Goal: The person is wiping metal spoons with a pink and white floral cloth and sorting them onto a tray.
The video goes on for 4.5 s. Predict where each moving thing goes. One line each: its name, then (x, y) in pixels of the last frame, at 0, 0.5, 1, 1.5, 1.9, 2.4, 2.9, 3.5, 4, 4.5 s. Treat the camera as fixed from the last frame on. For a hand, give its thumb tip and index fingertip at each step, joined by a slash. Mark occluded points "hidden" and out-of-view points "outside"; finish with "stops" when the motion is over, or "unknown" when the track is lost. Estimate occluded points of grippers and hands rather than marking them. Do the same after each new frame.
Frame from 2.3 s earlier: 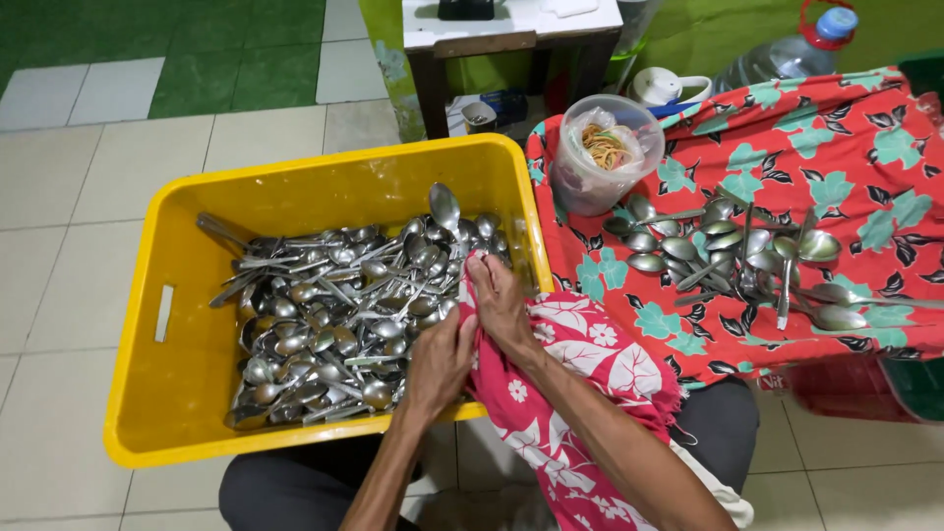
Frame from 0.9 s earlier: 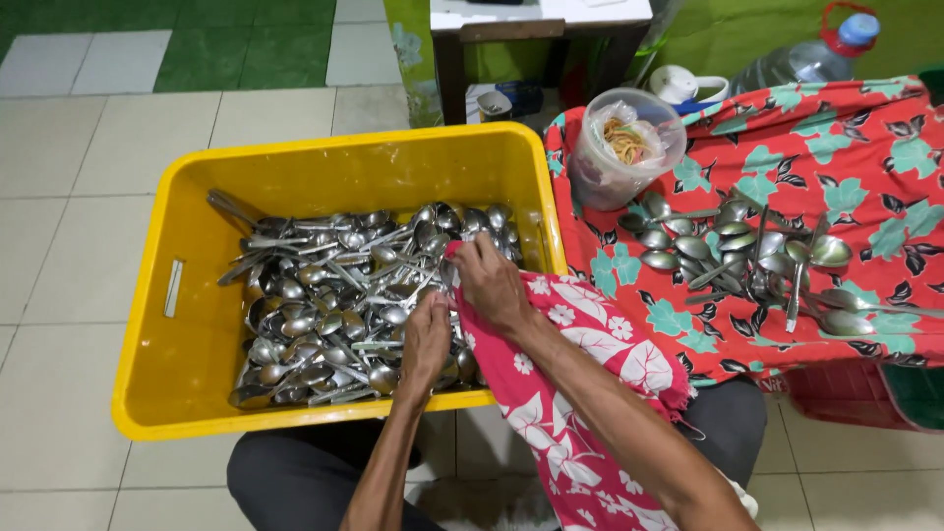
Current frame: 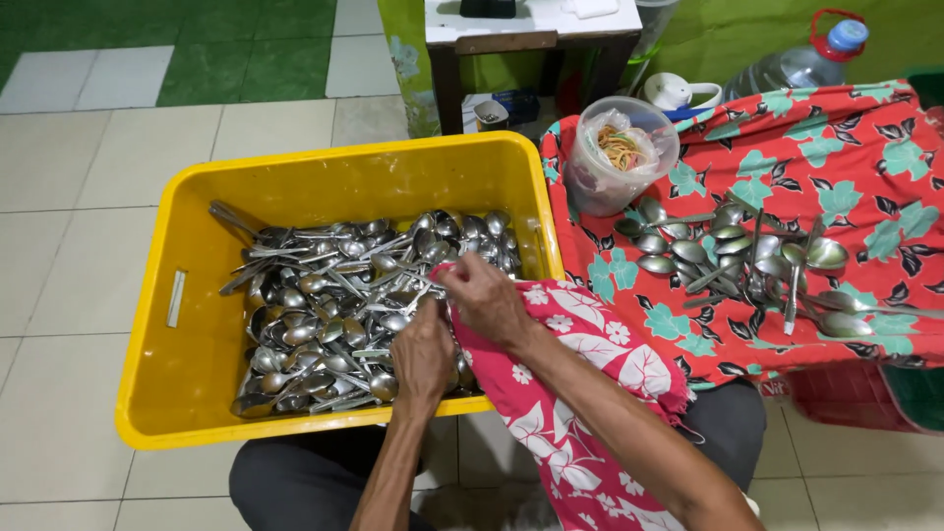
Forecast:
metal spoon: (428, 292) (457, 286) (448, 321) (440, 298) (411, 291) (407, 302) (401, 290) (444, 333) (384, 310) (531, 305)
left hand: (431, 315)/(440, 316) (441, 310)/(445, 307) (448, 301)/(442, 294) (422, 285)/(437, 269) (397, 280)/(418, 272) (383, 279)/(387, 273) (365, 270)/(387, 262) (429, 292)/(433, 276) (343, 284)/(356, 278) (520, 264)/(523, 247)
right hand: (448, 280)/(442, 277) (473, 251)/(470, 252) (452, 272)/(464, 285) (441, 285)/(441, 284) (444, 328)/(421, 308) (430, 303)/(440, 313) (431, 303)/(423, 296) (447, 273)/(438, 270) (456, 277)/(460, 302) (457, 302)/(455, 301)

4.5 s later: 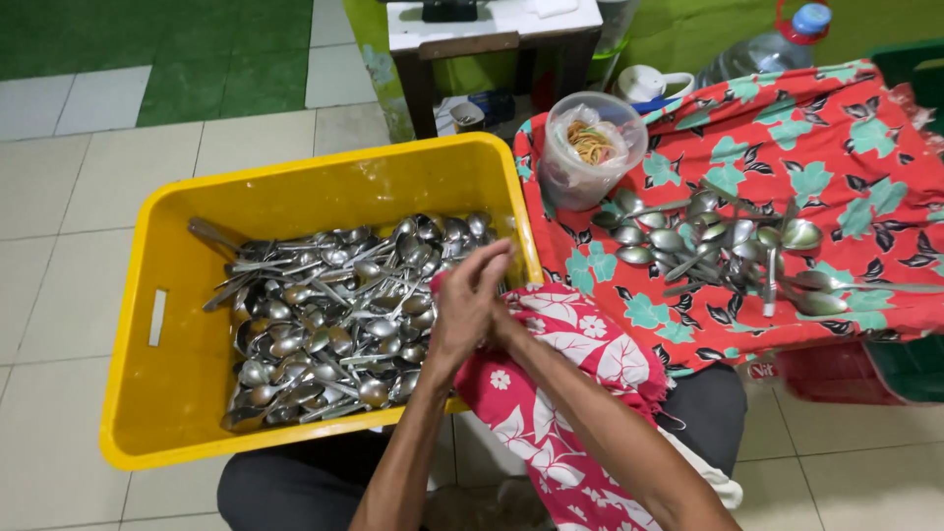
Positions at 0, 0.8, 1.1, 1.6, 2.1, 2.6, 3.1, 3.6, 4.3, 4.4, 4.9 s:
metal spoon: (526, 303) (838, 276) stops
metal spoon: hidden hidden hidden hidden hidden hidden (400, 274) (405, 273) (426, 294) (425, 292) (434, 288)
left hand: (505, 263)/(509, 246) (386, 303)/(392, 312) (378, 283)/(376, 285) (367, 279)/(365, 276) (385, 288)/(378, 287) (431, 297)/(430, 307) (377, 279)/(377, 286) (396, 314)/(410, 318) (420, 308)/(425, 319) (417, 308)/(426, 320) (425, 307)/(436, 318)
right hand: (449, 303)/(448, 302) (440, 347)/(438, 348) (457, 366)/(468, 357) (458, 357)/(463, 352) (456, 357)/(463, 350) (453, 353)/(459, 347) (449, 309)/(445, 305) (478, 239)/(474, 248) (440, 274)/(440, 275) (442, 273)/(443, 274) (451, 268)/(452, 266)

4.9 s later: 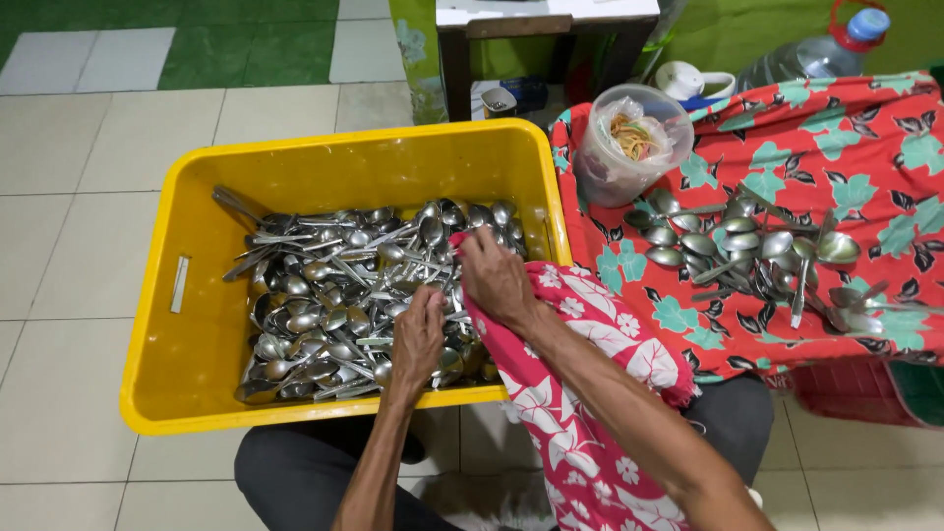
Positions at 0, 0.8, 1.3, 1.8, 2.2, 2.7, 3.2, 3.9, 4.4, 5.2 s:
metal spoon: (450, 277) (455, 272) (440, 278) (444, 272) (449, 285) (451, 287) (441, 282) (449, 269) (425, 261) (411, 257)
left hand: (441, 296)/(450, 308) (427, 302)/(438, 304) (427, 297)/(444, 308) (431, 302)/(446, 316) (440, 312)/(449, 325) (447, 317)/(446, 326) (433, 306)/(443, 321) (431, 305)/(450, 317) (420, 300)/(436, 301) (417, 299)/(435, 305)
right hand: (467, 258)/(469, 257) (491, 236)/(491, 227) (453, 261)/(443, 258) (473, 244)/(468, 235) (457, 261)/(453, 259) (468, 264)/(463, 253) (463, 263)/(454, 253) (495, 240)/(500, 236) (506, 228)/(498, 227) (525, 226)/(514, 233)

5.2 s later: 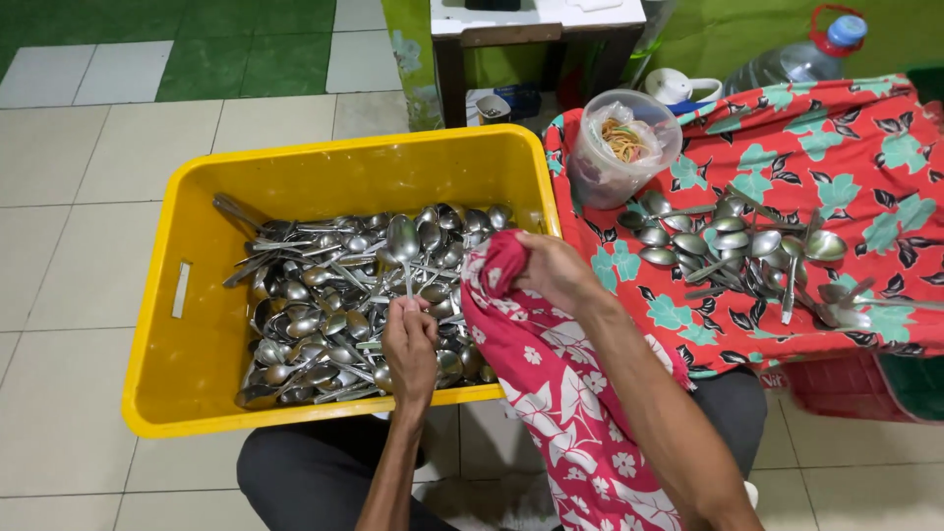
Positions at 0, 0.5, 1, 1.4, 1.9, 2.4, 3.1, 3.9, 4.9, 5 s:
pink and white floral cloth: (568, 376) (622, 401) (575, 378) (551, 366) (509, 358) (523, 362) (492, 389) (502, 386) (495, 364) (495, 362)
metal spoon: (406, 263) (598, 274) (510, 159) (453, 176) (471, 248) (505, 224) (392, 277) (454, 269) (449, 286) (451, 288)
left hand: (412, 304)/(431, 310) (562, 351)/(591, 327) (524, 245)/(555, 261) (465, 236)/(483, 250) (494, 302)/(493, 302) (506, 380)/(507, 367) (370, 246)/(404, 257) (413, 317)/(426, 311) (419, 322)/(429, 314) (421, 323)/(432, 315)
right hand: (517, 230)/(507, 237) (645, 300)/(620, 306) unknown

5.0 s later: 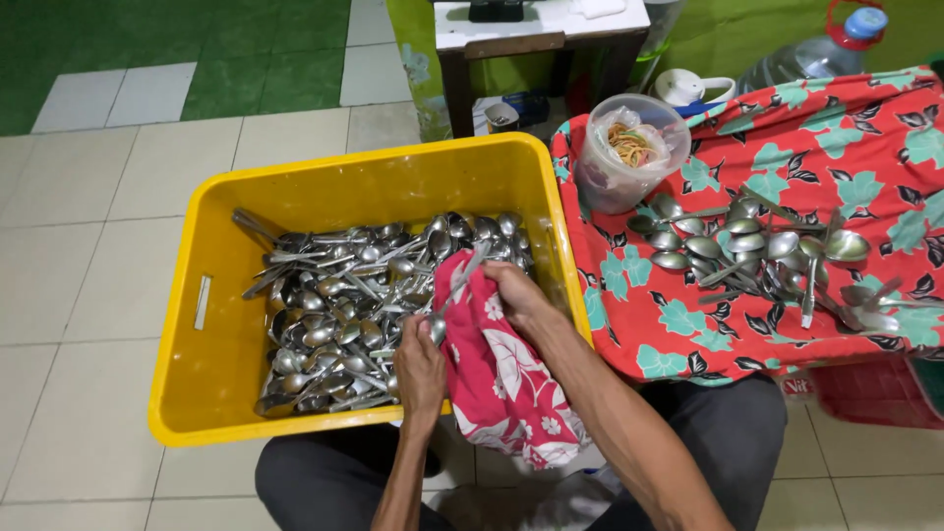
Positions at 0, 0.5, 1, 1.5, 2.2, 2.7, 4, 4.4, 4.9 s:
pink and white floral cloth: (499, 366) (500, 380) (500, 401) (500, 393) (507, 401) (520, 389) (501, 378) (508, 389) (504, 394)
metal spoon: (453, 292) (401, 308) (389, 312) (356, 292) (384, 299) (493, 207) (404, 272) (433, 297) (435, 296)
left hand: (423, 327)/(434, 319) (368, 316)/(375, 327) (364, 299)/(375, 316) (314, 281)/(325, 292) (365, 277)/(364, 290) (485, 318)/(487, 304) (399, 289)/(418, 291) (437, 315)/(447, 327) (440, 315)/(449, 326)
right hand: (477, 273)/(472, 272) (468, 261)/(459, 265) (417, 319)/(426, 316) (445, 301)/(450, 305) (433, 322)/(438, 335) (500, 255)/(488, 270) (470, 262)/(465, 253) (446, 279)/(453, 284) (453, 283)/(455, 285)

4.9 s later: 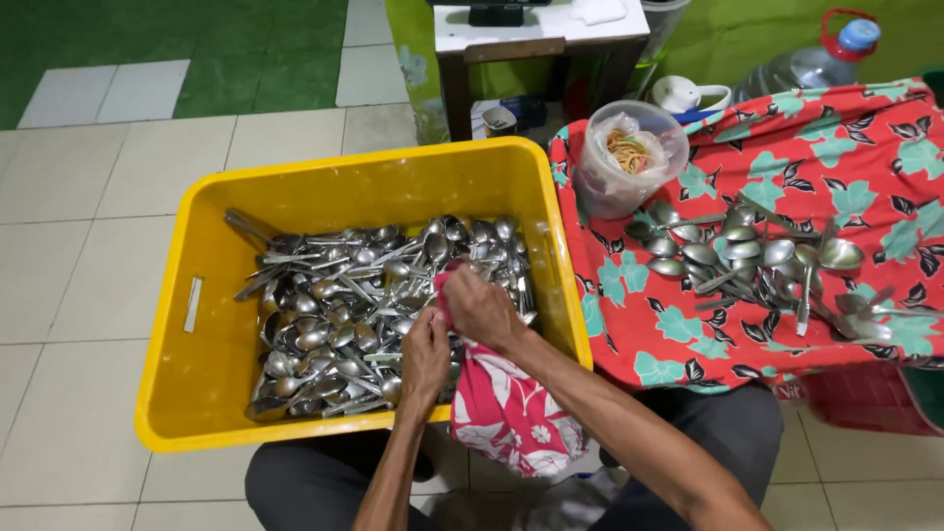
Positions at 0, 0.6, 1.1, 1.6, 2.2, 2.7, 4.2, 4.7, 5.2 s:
pink and white floral cloth: (504, 398) (504, 393) (509, 400) (505, 393) (503, 382) (505, 391) (501, 410) (501, 409) (503, 421)
metal spoon: (437, 299) (444, 302) (447, 284) (445, 299) (469, 286) (454, 273) (406, 298) (436, 282) (382, 309)
left hand: (442, 319)/(450, 329) (438, 321)/(453, 311) (443, 325)/(452, 322) (438, 318)/(444, 317) (466, 319)/(473, 324) (449, 294)/(444, 306) (359, 257)/(385, 256) (430, 258)/(458, 269) (334, 267)/(358, 266)
right hand: (455, 287)/(457, 288) (459, 271)/(454, 272) (442, 293)/(437, 291) (461, 271)/(464, 273) (491, 260)/(483, 256) (450, 283)/(449, 289) (432, 319)/(429, 342) (441, 295)/(437, 290) (425, 349)/(424, 338)

